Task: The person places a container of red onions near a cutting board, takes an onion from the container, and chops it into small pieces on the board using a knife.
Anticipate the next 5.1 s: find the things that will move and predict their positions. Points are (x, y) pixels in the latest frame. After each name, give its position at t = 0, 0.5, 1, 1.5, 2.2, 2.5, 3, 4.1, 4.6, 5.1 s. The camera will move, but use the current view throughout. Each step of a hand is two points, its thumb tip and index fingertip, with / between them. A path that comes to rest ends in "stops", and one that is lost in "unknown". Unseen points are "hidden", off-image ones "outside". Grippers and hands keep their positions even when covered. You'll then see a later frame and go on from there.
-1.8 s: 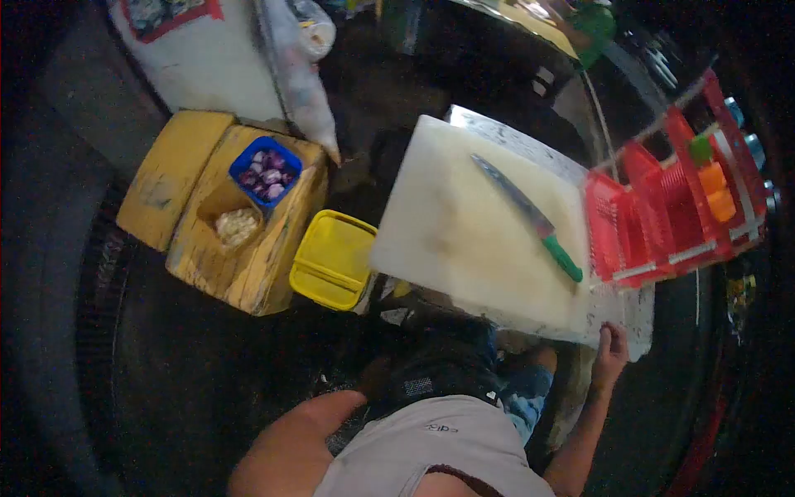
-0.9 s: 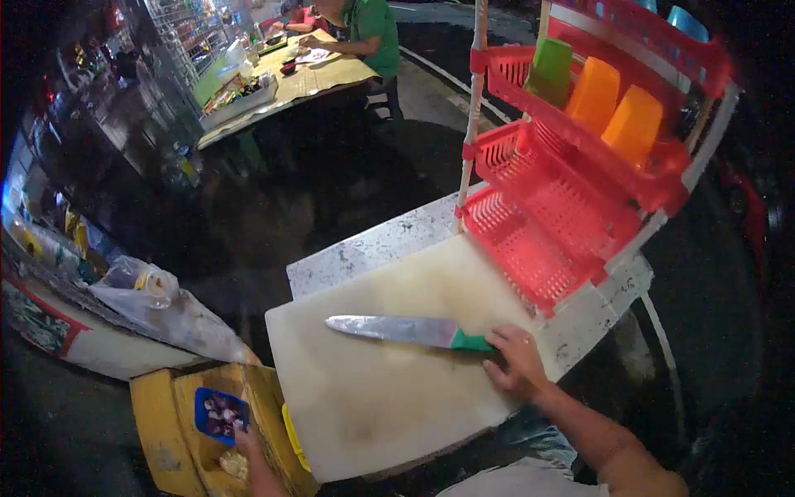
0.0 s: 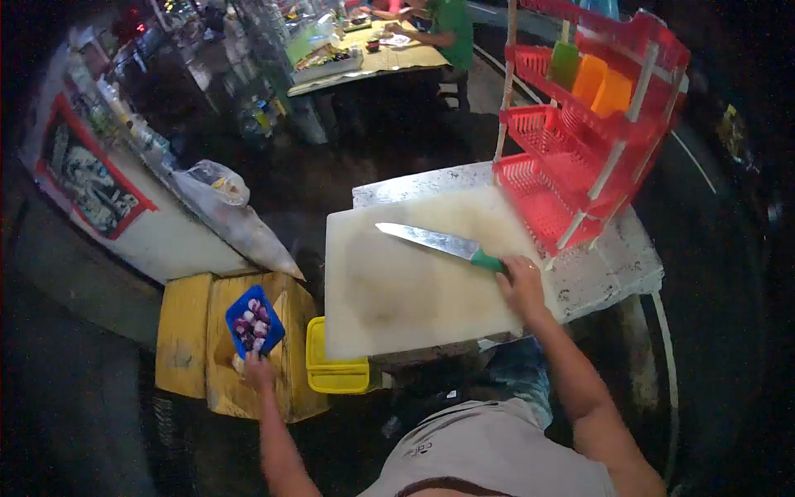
blue plastic container of red onions: (255, 323) (266, 282) (354, 243) (383, 261) (383, 261) (381, 265) (362, 266) (389, 171) (404, 171) (422, 176)
large knife with green handle: (447, 245) (447, 245) (447, 245) (447, 245) (447, 245) (471, 270) (467, 266) (485, 277) stops
left hand: (261, 348)/(255, 343) (264, 329)/(261, 325) (329, 288)/(326, 281) (311, 293)/(301, 287) (328, 300)/(325, 305) (331, 295)/(336, 291) (328, 302)/(330, 300) (339, 173)/(344, 173) (365, 163)/(367, 165) (391, 168)/(399, 160)
right hand: (499, 274)/(502, 257) (496, 279)/(502, 254) (496, 291)/(504, 265) (524, 282)/(534, 266) (523, 297)/(535, 272) (513, 301)/(524, 276) (515, 296)/(525, 275) (517, 299)/(525, 279) (535, 303)/(541, 286) (529, 303)/(538, 276)

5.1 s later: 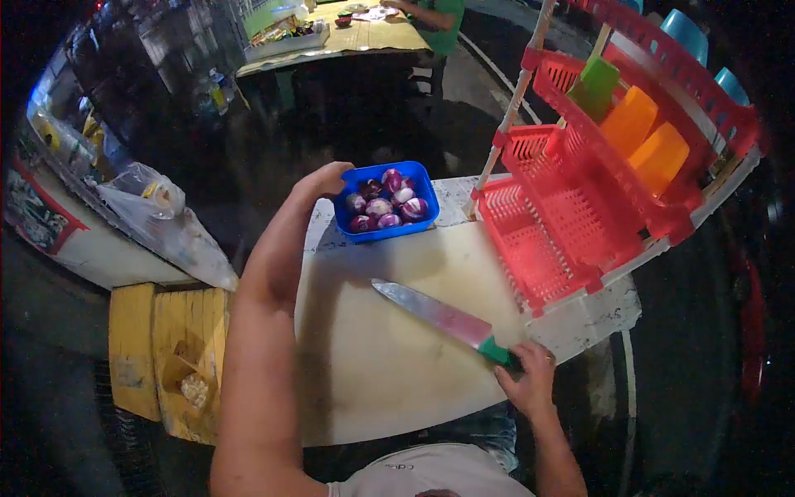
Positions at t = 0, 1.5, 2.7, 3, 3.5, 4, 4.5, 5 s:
blue plastic container of red onions: (385, 201) (423, 203) stops
large knife with green handle: (455, 324) (455, 324) (455, 324) (455, 324) (458, 322) (477, 322) (454, 332) (407, 361)
peeled red onion: hidden hidden hidden hidden hidden (368, 334) (355, 368) (350, 370)
left hand: (346, 184)/(358, 173) (268, 340)/(282, 336) (438, 220)/(442, 214) (442, 220)/(446, 215) (450, 207)/(448, 208) (365, 319)/(373, 323) (347, 359)/(346, 349) (337, 364)/(329, 356)
right hand: (500, 370)/(515, 343) (528, 384)/(542, 362) unknown

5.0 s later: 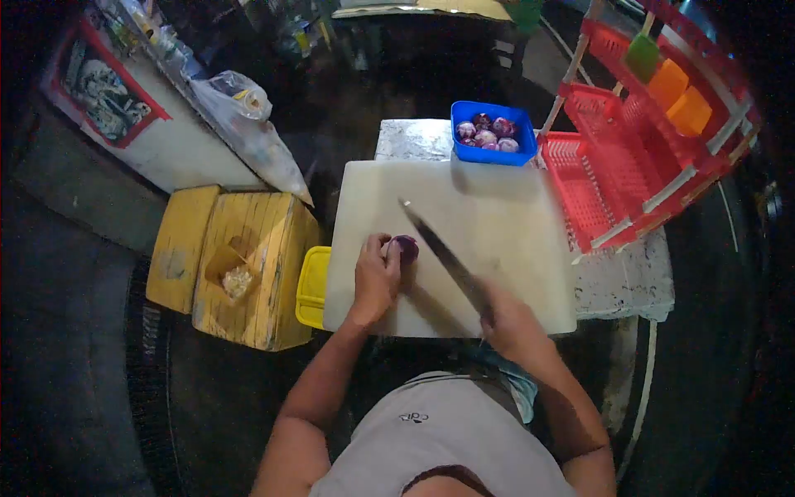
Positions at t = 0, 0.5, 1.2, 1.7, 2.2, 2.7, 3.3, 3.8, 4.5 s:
large knife with green handle: (453, 268) (424, 266) (415, 257) (413, 256) (414, 255) (408, 251) (440, 269) (448, 267) (452, 275)
left hand: (394, 239)/(387, 233) (394, 250)/(389, 239) (393, 246)/(389, 241) (393, 248)/(389, 243) (390, 247)/(389, 243) (402, 246)/(392, 237) (394, 262)/(409, 250) (404, 257)/(407, 236) (401, 247)/(412, 220)
right hand: (486, 308)/(480, 276) (476, 330)/(462, 285) (472, 324)/(449, 269) (466, 323)/(445, 272) (468, 318)/(445, 265) (441, 293)/(428, 261) (472, 302)/(471, 292) (489, 311)/(475, 273) (516, 332)/(486, 291)

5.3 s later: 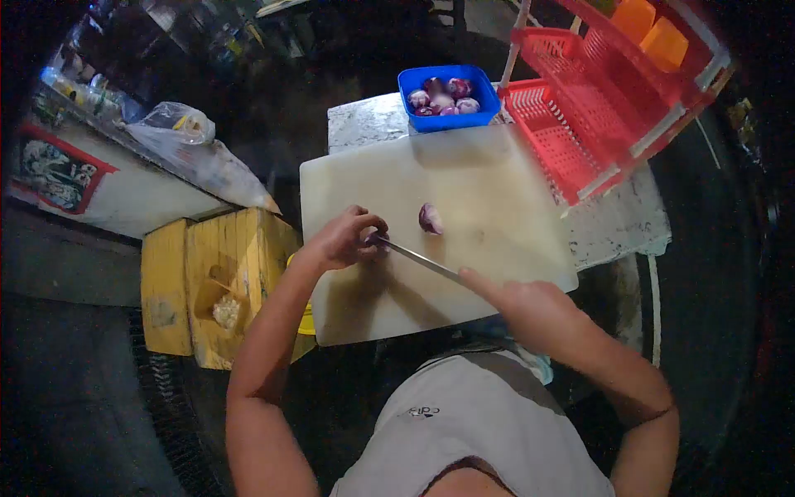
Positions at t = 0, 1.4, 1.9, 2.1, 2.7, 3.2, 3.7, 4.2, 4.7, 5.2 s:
large knife with green handle: (432, 266) (421, 263) (423, 270) (420, 268) (417, 273) (472, 285) (510, 242) (495, 247) (498, 255) (486, 248)
peeled red onion: (376, 242) (378, 240) (378, 241) (379, 243) (377, 242) (379, 241) (416, 258) (416, 258) (462, 234) (464, 235)
red onion half: (430, 219) (430, 219) (430, 219) (430, 219) (430, 219) (430, 219) (436, 225) (355, 216) (354, 203) (354, 203)
left hand: (370, 248)/(381, 227) (372, 246)/(381, 226) (364, 245)/(379, 226) (367, 246)/(381, 227) (365, 249)/(380, 225) (369, 246)/(378, 226) (443, 222)/(439, 202) (369, 207)/(366, 196) (466, 241)/(466, 225) (466, 240)/(464, 226)
right hand: (511, 307)/(469, 268) (508, 298)/(457, 264) (511, 302)/(461, 274) (504, 302)/(456, 272) (504, 305)/(453, 280) (537, 313)/(503, 282) (538, 286)/(535, 249) (530, 298)/(521, 257) (527, 308)/(522, 266) (518, 304)/(506, 257)

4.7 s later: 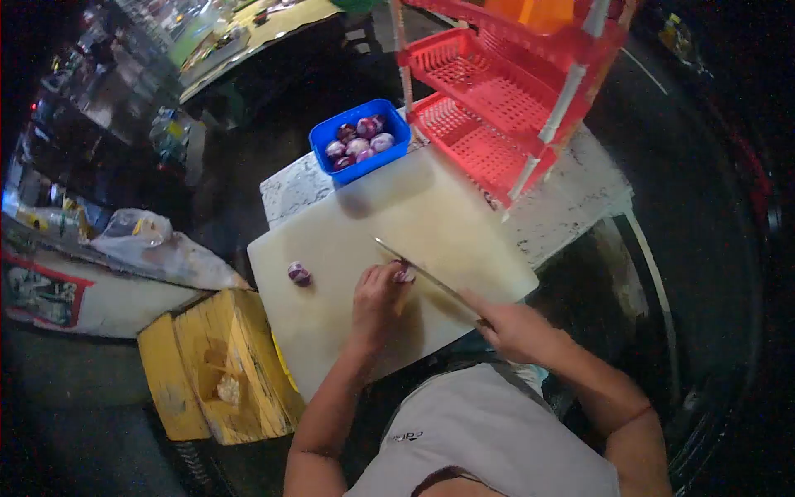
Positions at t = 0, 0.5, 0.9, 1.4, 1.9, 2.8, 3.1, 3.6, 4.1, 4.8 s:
large knife with green handle: (440, 285) (423, 283) (416, 278) (403, 279) (402, 290) (405, 294) (391, 306) (411, 315) (411, 308) (399, 302)
red onion half: (299, 273) (299, 273) (299, 273) (299, 273) (298, 278) (346, 297) (346, 299) (350, 299) (353, 296) (355, 296)
left hand: (407, 279)/(401, 266) (405, 280)/(399, 268) (400, 285)/(392, 275) (400, 288)/(392, 279) (292, 260)/(281, 249) (347, 307)/(342, 290) (348, 302)/(345, 291) (350, 302)/(349, 267) (352, 304)/(356, 286) (352, 307)/(356, 287)
right hand: (483, 326)/(467, 288) (470, 327)/(445, 286) (478, 331)/(449, 287) (455, 329)/(427, 290) (453, 320)/(429, 281) (463, 327)/(434, 295) (458, 345)/(426, 310) (488, 351)/(452, 318) (500, 339)/(457, 309) (493, 330)/(448, 301)

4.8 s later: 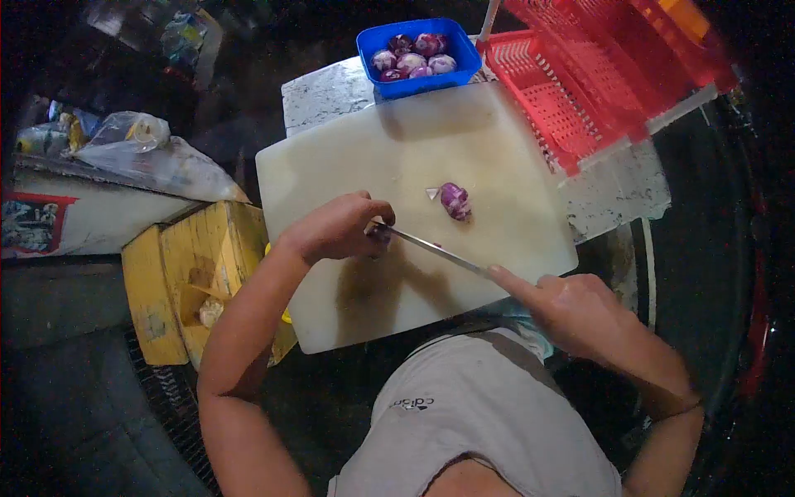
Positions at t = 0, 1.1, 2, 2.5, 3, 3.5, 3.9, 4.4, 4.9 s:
large knife with green handle: (445, 255) (434, 265) (435, 273) (441, 289) (442, 287) (436, 292) (482, 296) (486, 290) (508, 256)
red onion half: (379, 231) (379, 232) (379, 232) (377, 234) (377, 230) (378, 231) (377, 234) (393, 232) (403, 229)
left hand: (379, 246)/(387, 223) (377, 242)/(387, 221) (378, 246)/(384, 221) (377, 249)/(386, 227) (367, 234)/(383, 222) (372, 237)/(384, 222) (376, 243)/(387, 229) (410, 249)/(375, 229) (412, 245)/(395, 217)
right hand: (543, 312)/(504, 267) (525, 322)/(481, 279) (526, 325)/(481, 288) (533, 338)/(489, 306) (532, 338)/(488, 301) (527, 340)/(481, 305) (556, 332)/(533, 294) (532, 344)/(522, 312) (551, 313)/(541, 278)

